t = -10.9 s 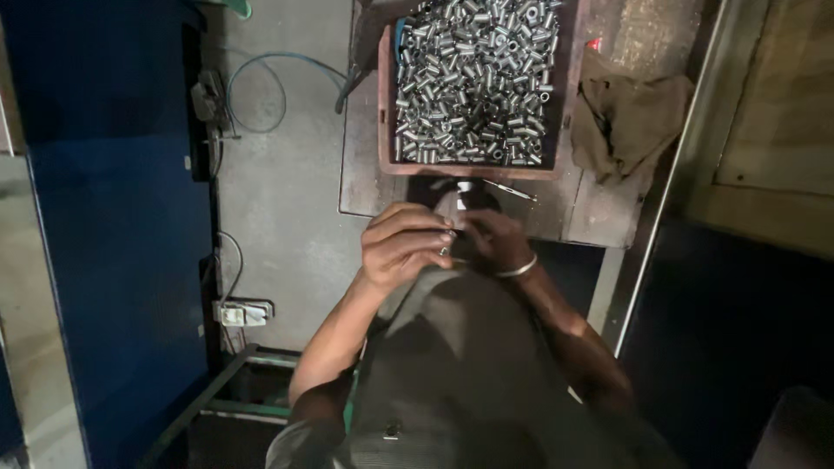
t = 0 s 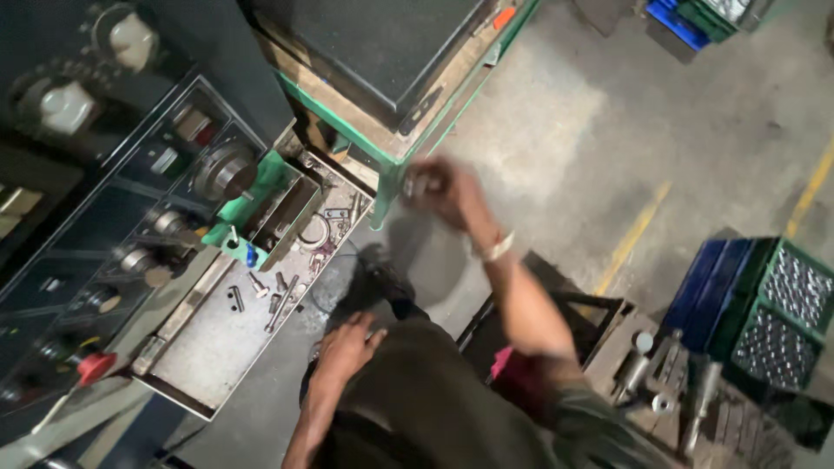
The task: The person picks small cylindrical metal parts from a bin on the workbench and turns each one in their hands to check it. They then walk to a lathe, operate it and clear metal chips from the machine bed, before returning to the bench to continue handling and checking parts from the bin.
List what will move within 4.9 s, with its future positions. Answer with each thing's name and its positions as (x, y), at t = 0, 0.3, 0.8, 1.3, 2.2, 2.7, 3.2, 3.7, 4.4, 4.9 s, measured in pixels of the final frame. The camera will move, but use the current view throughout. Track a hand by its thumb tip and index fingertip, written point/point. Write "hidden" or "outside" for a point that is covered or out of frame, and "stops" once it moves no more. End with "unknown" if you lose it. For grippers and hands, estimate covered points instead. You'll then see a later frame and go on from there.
small hollow metal cylinder: hidden (373, 369) outside outside outside outside outside outside outside outside
left hand: (381, 333)/(370, 319) (357, 374)/(361, 351) outside outside outside outside outside outside outside outside
right hand: (417, 186)/(414, 170) (381, 364)/(378, 346) outside outside outside outside outside outside outside outside

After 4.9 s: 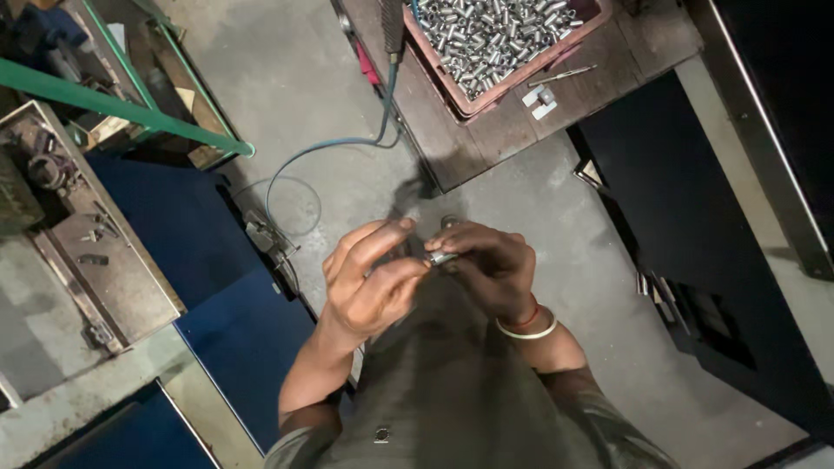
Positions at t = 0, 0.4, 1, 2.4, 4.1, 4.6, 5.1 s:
small hollow metal cylinder: (440, 258) (462, 244) (472, 234) (435, 241) hidden hidden hidden
left hand: (423, 259)/(417, 260) (453, 258)/(441, 237) (465, 249)/(464, 223) (428, 244)/(424, 242) unknown
right hand: (446, 260)/(450, 248) (472, 248)/(460, 230) (478, 231)/(461, 217) (450, 236)/(426, 240) (471, 214)/(458, 204) (471, 203)/(454, 198) (490, 101)/(487, 118)

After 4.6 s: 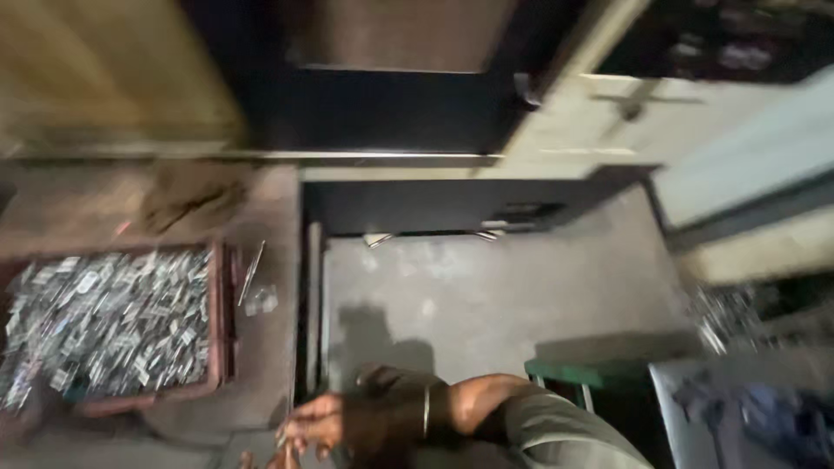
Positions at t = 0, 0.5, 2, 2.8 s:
right hand: (295, 428)/(284, 439) (215, 365)/(230, 372) (377, 440)/(388, 431) outside

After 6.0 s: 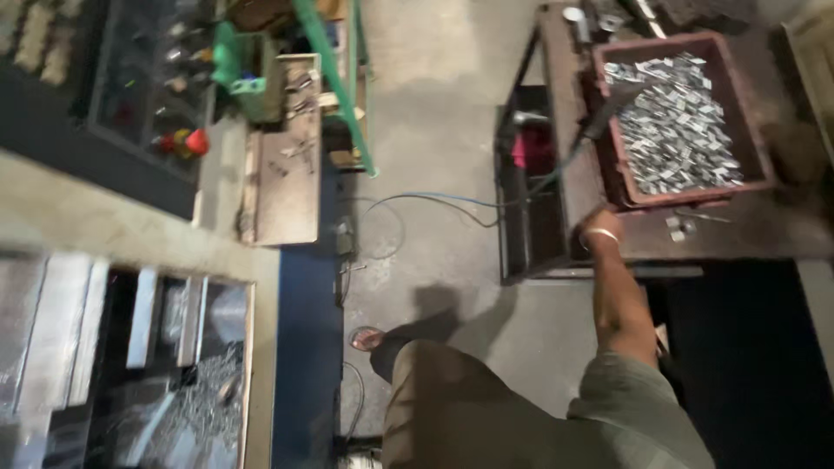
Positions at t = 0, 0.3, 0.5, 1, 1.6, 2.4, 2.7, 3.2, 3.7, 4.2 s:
right hand: (584, 217)/(601, 212) (553, 239)/(585, 245) (403, 282)/(417, 277) (248, 418)/(238, 417) outside outside outside outside outside outside

